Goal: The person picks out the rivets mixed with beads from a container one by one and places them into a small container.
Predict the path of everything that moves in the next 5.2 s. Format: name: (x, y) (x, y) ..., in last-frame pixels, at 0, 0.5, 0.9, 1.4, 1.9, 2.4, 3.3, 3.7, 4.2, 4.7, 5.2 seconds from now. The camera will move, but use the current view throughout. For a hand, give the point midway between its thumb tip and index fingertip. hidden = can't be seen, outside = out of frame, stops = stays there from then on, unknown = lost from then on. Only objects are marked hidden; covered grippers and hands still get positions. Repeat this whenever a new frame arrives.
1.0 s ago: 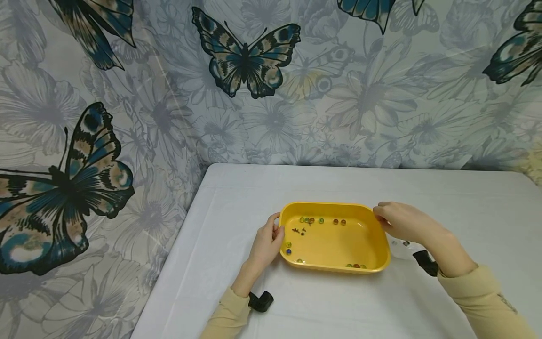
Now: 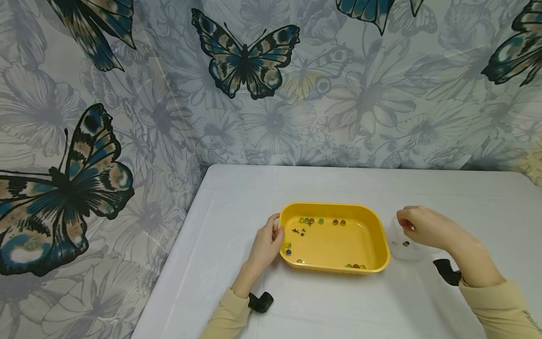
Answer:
small dark metal rivet: (403, 227) (405, 230) (404, 232) (402, 239) stops
right hand: (413, 230) (415, 233) (415, 234) (415, 231) (405, 226) (386, 223) (361, 215) (349, 216) (337, 218) (328, 221) (321, 223)

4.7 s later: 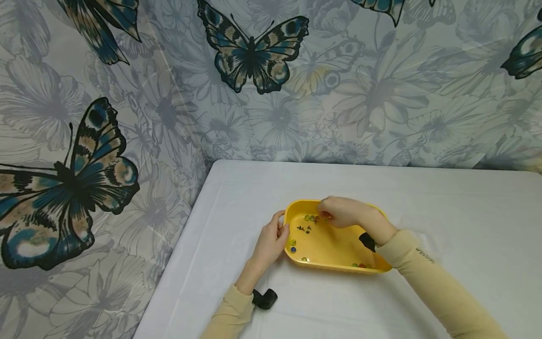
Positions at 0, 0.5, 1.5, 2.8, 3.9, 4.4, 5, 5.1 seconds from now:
small dark metal rivet: (315, 222) hidden hidden (316, 220) (321, 220) (330, 219) (340, 218) (341, 217)
right hand: (334, 220) (327, 222) (320, 224) (327, 225) (334, 227) (344, 224) (352, 224) (354, 224)

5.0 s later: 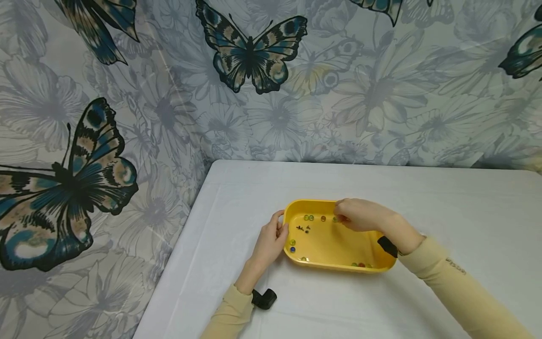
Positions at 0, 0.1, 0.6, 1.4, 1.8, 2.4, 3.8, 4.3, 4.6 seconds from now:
small dark metal rivet: (339, 218) (341, 217) (355, 215) (373, 216) (384, 218) (396, 223) (417, 230) hidden hidden
right hand: (351, 224) (353, 224) (366, 223) (384, 223) (393, 226) (405, 230) (426, 235) (423, 230) (413, 226)

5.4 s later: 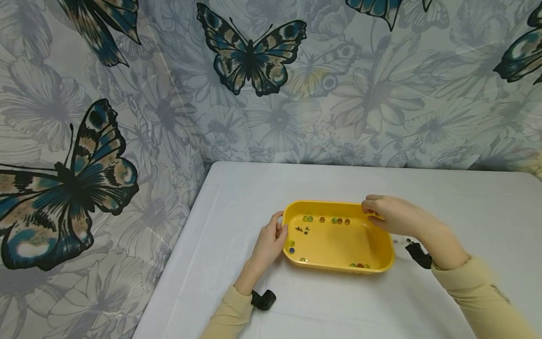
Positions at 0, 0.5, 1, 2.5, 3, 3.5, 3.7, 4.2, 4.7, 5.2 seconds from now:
right hand: (377, 221) (359, 221) (346, 222) (316, 226) (313, 229) stops

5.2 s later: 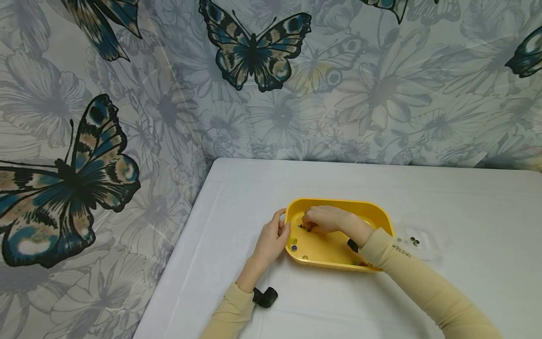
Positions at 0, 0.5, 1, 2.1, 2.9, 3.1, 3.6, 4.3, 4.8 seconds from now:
small dark metal rivet: (310, 226) (308, 223) (309, 221) (312, 219) (324, 217) (329, 217) (344, 216) (370, 216) (384, 217)
right hand: (317, 231) (320, 229) (322, 228) (323, 224) (337, 221) (341, 221) (356, 222) (382, 220) (394, 221)

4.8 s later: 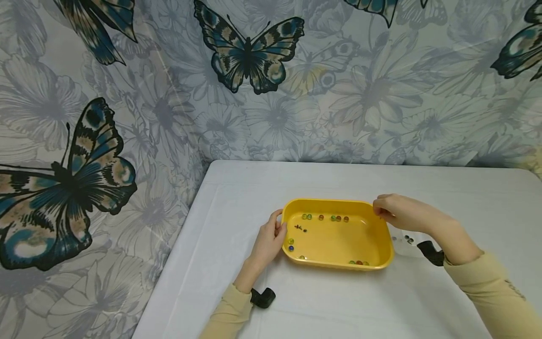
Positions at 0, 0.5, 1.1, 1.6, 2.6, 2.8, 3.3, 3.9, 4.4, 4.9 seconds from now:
small dark metal rivet: (378, 216) (390, 219) (403, 223) (409, 225) hidden hidden hidden hidden hidden hidden
right hand: (388, 219) (399, 221) (411, 224) (417, 226) (415, 222) (412, 220) (397, 214) (380, 211) (368, 212) (355, 213)

